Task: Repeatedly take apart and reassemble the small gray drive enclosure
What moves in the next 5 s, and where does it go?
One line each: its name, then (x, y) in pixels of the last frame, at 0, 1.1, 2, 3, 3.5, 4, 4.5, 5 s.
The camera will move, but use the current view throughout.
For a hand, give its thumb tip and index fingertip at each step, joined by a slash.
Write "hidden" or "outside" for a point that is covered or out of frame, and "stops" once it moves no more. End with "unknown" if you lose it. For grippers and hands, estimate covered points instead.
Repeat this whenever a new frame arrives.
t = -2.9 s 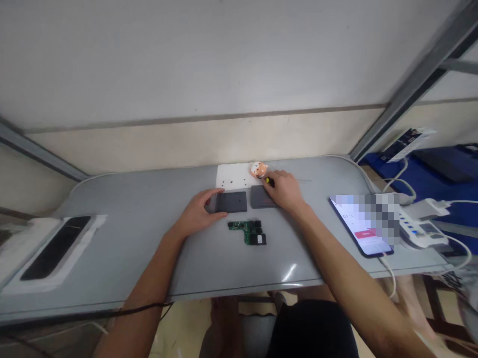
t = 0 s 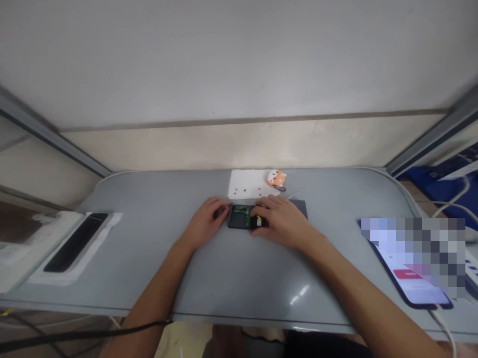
black and yellow screwdriver: (260, 221) (281, 189) (288, 187) (278, 194) (275, 198) (275, 198) (277, 199) (278, 203)
green circuit board: (246, 213) (255, 219) (254, 218) (254, 217) (253, 216) (253, 216) (255, 216) (257, 218)
left hand: (228, 209)/(232, 207) (246, 226)/(253, 207) (249, 225)/(254, 212) (245, 219)/(246, 216) (241, 215)/(242, 217) (243, 216)/(244, 219) (245, 218)/(247, 222) (255, 229)/(258, 211)
right hand: (253, 233)/(252, 217) (282, 178)/(279, 188) (297, 167)/(288, 185) (291, 170)/(279, 191) (285, 173)/(276, 193) (284, 174)/(276, 194) (282, 176)/(280, 194) (280, 187)/(282, 200)

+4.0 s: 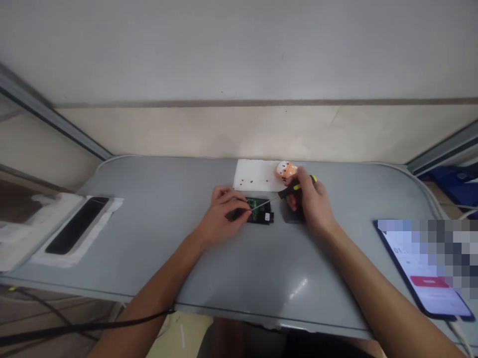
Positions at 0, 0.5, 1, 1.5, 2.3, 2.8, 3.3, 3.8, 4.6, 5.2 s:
black and yellow screwdriver: (286, 192) (289, 193) (291, 197) (286, 199) (271, 181) (279, 176) (275, 181) (277, 182) (278, 185) (281, 188)
left hand: (249, 209)/(250, 212) (251, 211)/(253, 215) (261, 223)/(264, 204) (260, 219)/(263, 204) (259, 219)/(260, 212) stops
right hand: (299, 166)/(286, 187) (297, 168)/(292, 187) (295, 179)/(294, 195) (284, 182)/(286, 193) (256, 174)/(268, 184) (264, 165)/(265, 177) (280, 159)/(265, 157) (284, 158)/(265, 162) (283, 162)/(281, 174) (281, 163)/(288, 176)

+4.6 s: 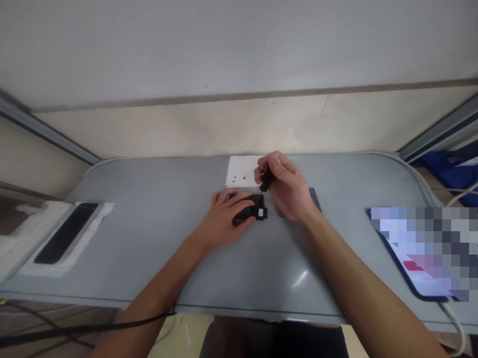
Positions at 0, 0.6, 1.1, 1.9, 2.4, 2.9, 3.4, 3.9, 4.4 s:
black and yellow screwdriver: (267, 180) (270, 182) (269, 179) (270, 176) (269, 175) (271, 176) (273, 174) stops
right hand: (270, 155)/(270, 168) (268, 157)/(277, 170) (270, 156)/(271, 168) (285, 142)/(270, 157) (279, 144)/(265, 159) (283, 141)/(265, 160) (288, 142)/(266, 159) (292, 141)/(267, 154) (285, 144)/(267, 160)

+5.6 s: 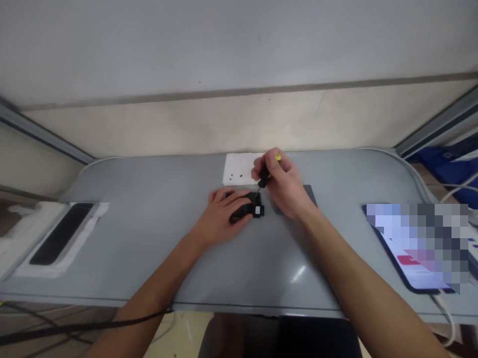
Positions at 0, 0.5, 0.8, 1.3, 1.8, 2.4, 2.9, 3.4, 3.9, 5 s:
black and yellow screwdriver: (265, 176) (268, 178) (271, 173) (279, 169) (277, 168) (266, 170) (279, 158) (263, 166) (262, 166) (252, 175)
left hand: (250, 213)/(252, 204) (250, 213)/(252, 205) (250, 213)/(252, 204) (249, 212)/(252, 203) (249, 212)/(252, 204) (250, 212)/(252, 204) (242, 205)/(247, 197) (232, 193)/(234, 188) (232, 194)/(237, 192) (231, 194)/(236, 194)
right hand: (268, 148)/(267, 168) (272, 149)/(273, 166) (286, 140)/(263, 151) (274, 147)/(271, 169) (273, 147)/(268, 157) (264, 150)/(267, 166) (285, 145)/(284, 158) (272, 145)/(265, 160) (270, 149)/(263, 161) (253, 162)/(257, 171)

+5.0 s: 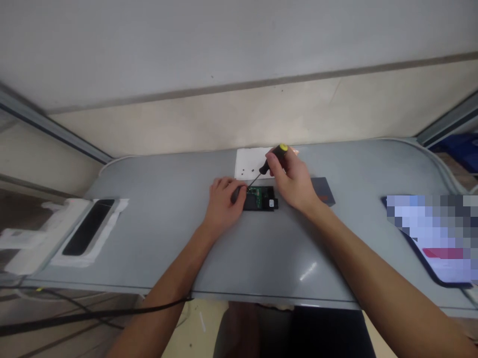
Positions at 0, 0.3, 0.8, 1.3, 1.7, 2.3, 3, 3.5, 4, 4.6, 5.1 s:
black and yellow screwdriver: (266, 167) (265, 167) (263, 169) (262, 170) (258, 170) (250, 162) (256, 161) (257, 163) (261, 161) (257, 161) (257, 164)
right hand: (267, 154)/(270, 163) (267, 154)/(270, 163) (264, 159)/(266, 165) (262, 159)/(265, 166) (254, 163)/(260, 168) (233, 148)/(232, 132) (249, 134)/(252, 149) (240, 141)/(248, 151) (244, 134)/(257, 149) (252, 129)/(247, 143) (248, 133)/(245, 152)

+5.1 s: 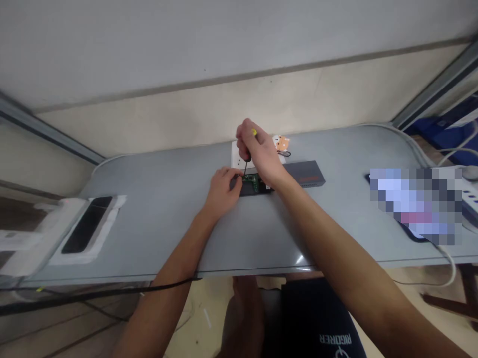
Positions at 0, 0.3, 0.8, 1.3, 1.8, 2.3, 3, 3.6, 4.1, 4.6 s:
black and yellow screwdriver: (250, 147) (250, 154) (249, 154) (249, 153) (252, 152) (259, 148) (310, 170) (267, 189) (292, 139) (275, 152)
gray enclosure cover: (304, 174) (304, 174) (304, 174) (304, 174) (304, 174) (304, 174) (296, 175) (253, 187) (258, 181) (254, 176)
left hand: (238, 178)/(244, 177) (239, 178)/(244, 177) (239, 179)/(245, 176) (238, 178)/(243, 177) (237, 178)/(243, 177) (238, 178)/(244, 177) (246, 201)/(246, 171) (250, 204)/(245, 168) (246, 190)/(245, 176) (242, 179)/(244, 178)
right hand: (240, 116)/(239, 137) (240, 119)/(249, 136) (236, 124)/(247, 139) (236, 126)/(247, 139) (245, 123)/(253, 141) (265, 116)/(261, 132) (296, 185)/(288, 165) (261, 201)/(254, 176) (318, 103)/(295, 129) (289, 132)/(277, 148)

